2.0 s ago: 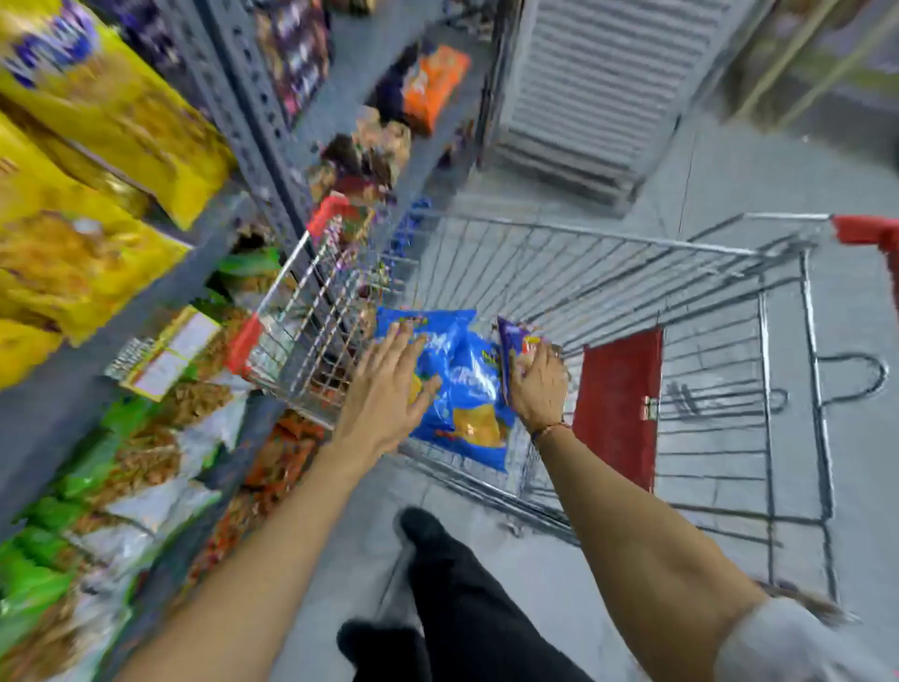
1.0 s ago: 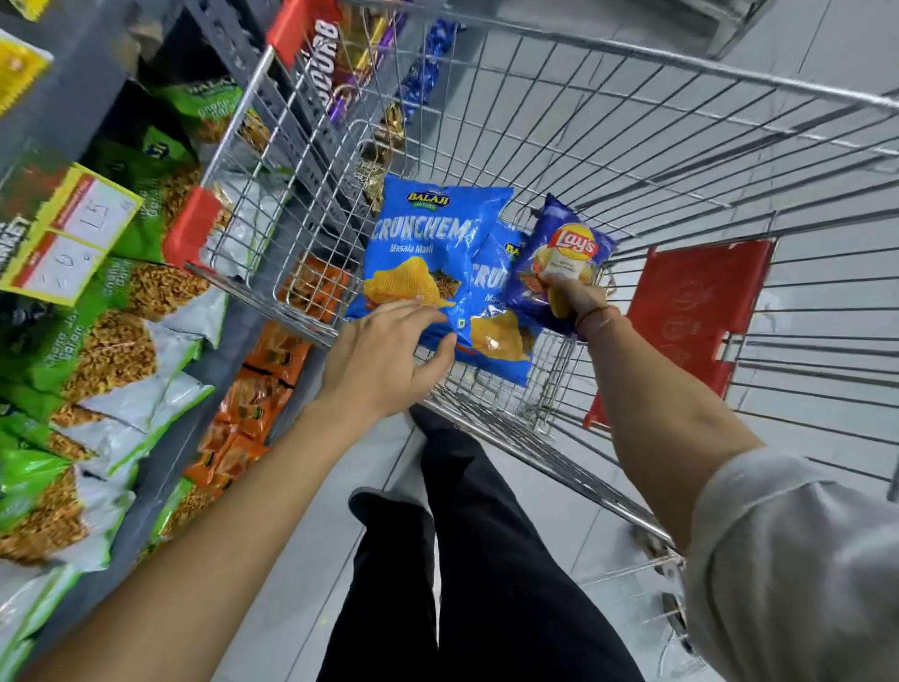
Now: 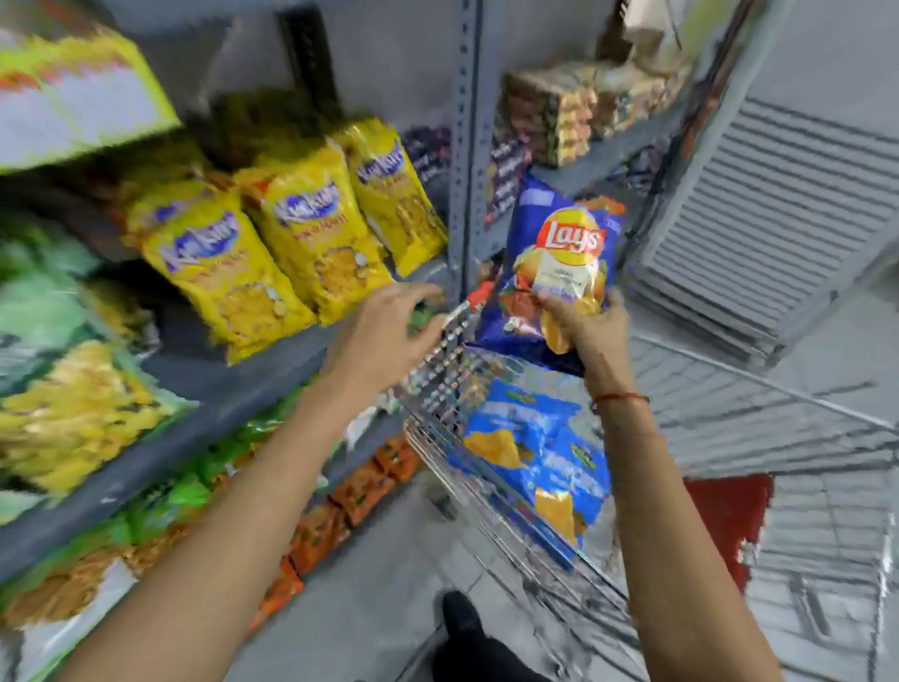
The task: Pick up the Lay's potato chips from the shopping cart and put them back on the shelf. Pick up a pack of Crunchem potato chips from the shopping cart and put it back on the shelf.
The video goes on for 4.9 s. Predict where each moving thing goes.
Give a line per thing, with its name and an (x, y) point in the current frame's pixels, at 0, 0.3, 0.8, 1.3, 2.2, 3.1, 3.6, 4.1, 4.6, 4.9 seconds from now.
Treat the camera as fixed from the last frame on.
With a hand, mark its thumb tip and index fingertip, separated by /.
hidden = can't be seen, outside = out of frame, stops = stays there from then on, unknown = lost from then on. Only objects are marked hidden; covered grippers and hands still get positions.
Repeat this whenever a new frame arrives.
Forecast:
dark blue Lay's chips bag: (553, 276) (363, 13) outside hidden outside stops
blue Crunchem chips bag: (514, 429) (514, 429) (514, 429) (514, 429) (514, 429) (514, 429) (515, 431) (523, 431) (573, 331) (575, 167)
left hand: (444, 319)/(441, 293) (1, 74)/outside unknown
right hand: (538, 304)/(563, 289) (337, 35)/(382, 22) unknown

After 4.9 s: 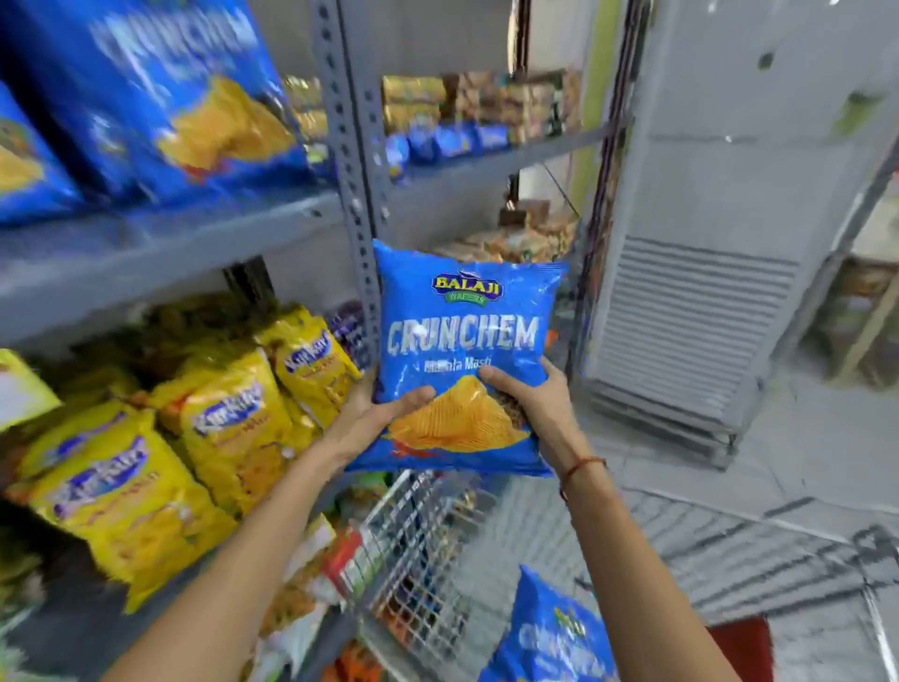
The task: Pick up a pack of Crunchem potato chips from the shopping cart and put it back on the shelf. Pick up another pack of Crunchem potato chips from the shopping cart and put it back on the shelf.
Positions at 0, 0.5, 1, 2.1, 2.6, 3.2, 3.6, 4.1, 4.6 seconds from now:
blue Crunchem chips bag: (461, 360) (181, 117) outside outside stops
blue Crunchem chips bag: (553, 644) (553, 644) (553, 644) (553, 644) (553, 644) (554, 663) (544, 645) (524, 511) (358, 326)
left hand: (431, 391)/(419, 363) (144, 190)/(90, 133) outside (331, 348)/(326, 320) (486, 570)/(474, 546) outside/(504, 650) outside/(508, 659) (494, 537)/(473, 509) (319, 396)/(278, 352)
right hand: (475, 376)/(488, 367) (222, 143)/(254, 129) outside (368, 321)/(379, 321) (548, 589)/(565, 598) outside (551, 673)/(568, 667) (533, 534)/(544, 523) (375, 362)/(401, 334)

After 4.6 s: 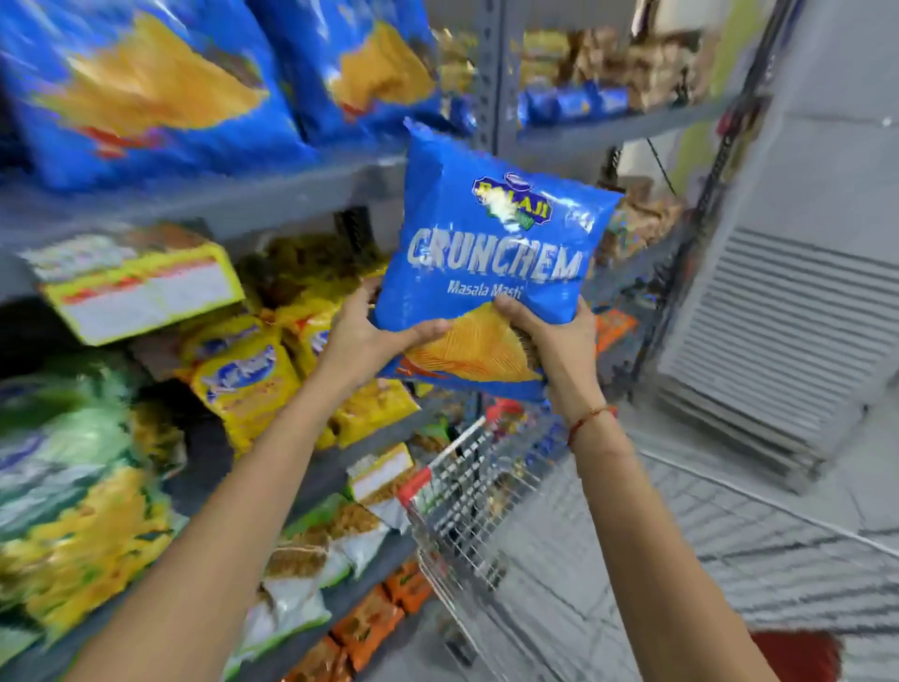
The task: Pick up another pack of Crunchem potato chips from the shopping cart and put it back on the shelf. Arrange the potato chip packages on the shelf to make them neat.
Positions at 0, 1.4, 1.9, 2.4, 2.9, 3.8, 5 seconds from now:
blue Crunchem chips bag: (489, 267) outside outside outside outside outside outside
left hand: (446, 326)/(408, 283) outside outside outside outside outside outside
right hand: (496, 304)/(522, 281) outside outside outside outside outside outside

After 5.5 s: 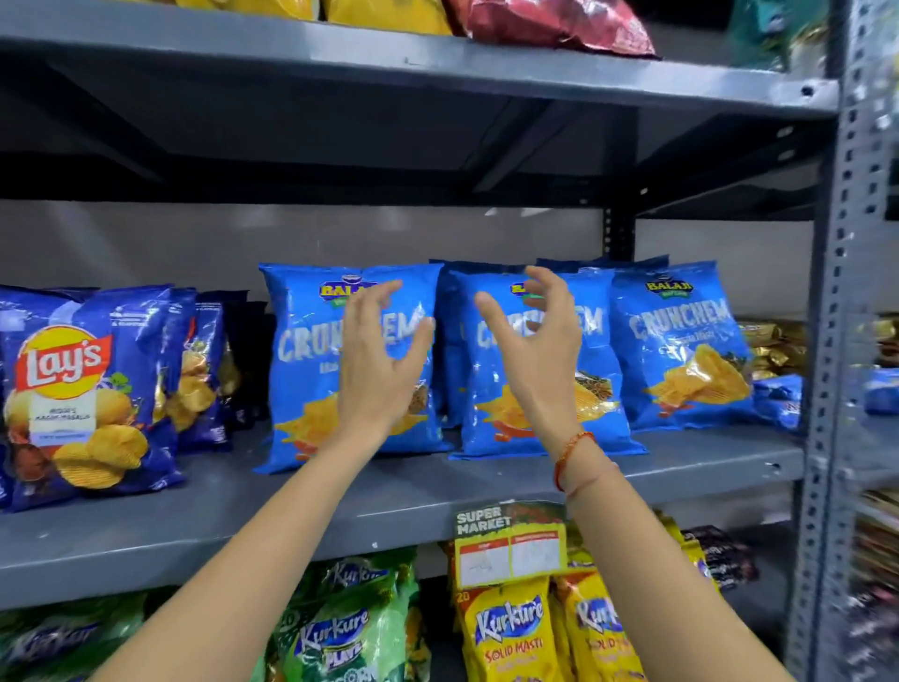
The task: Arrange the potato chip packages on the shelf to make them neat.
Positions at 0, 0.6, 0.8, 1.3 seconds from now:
left hand: (426, 316)/(401, 283) (506, 333)/(467, 350) (519, 340)/(489, 342) (519, 361)/(456, 345)
right hand: (481, 295)/(522, 270) (567, 340)/(595, 344) (563, 330)/(583, 329) (566, 343)/(593, 336)

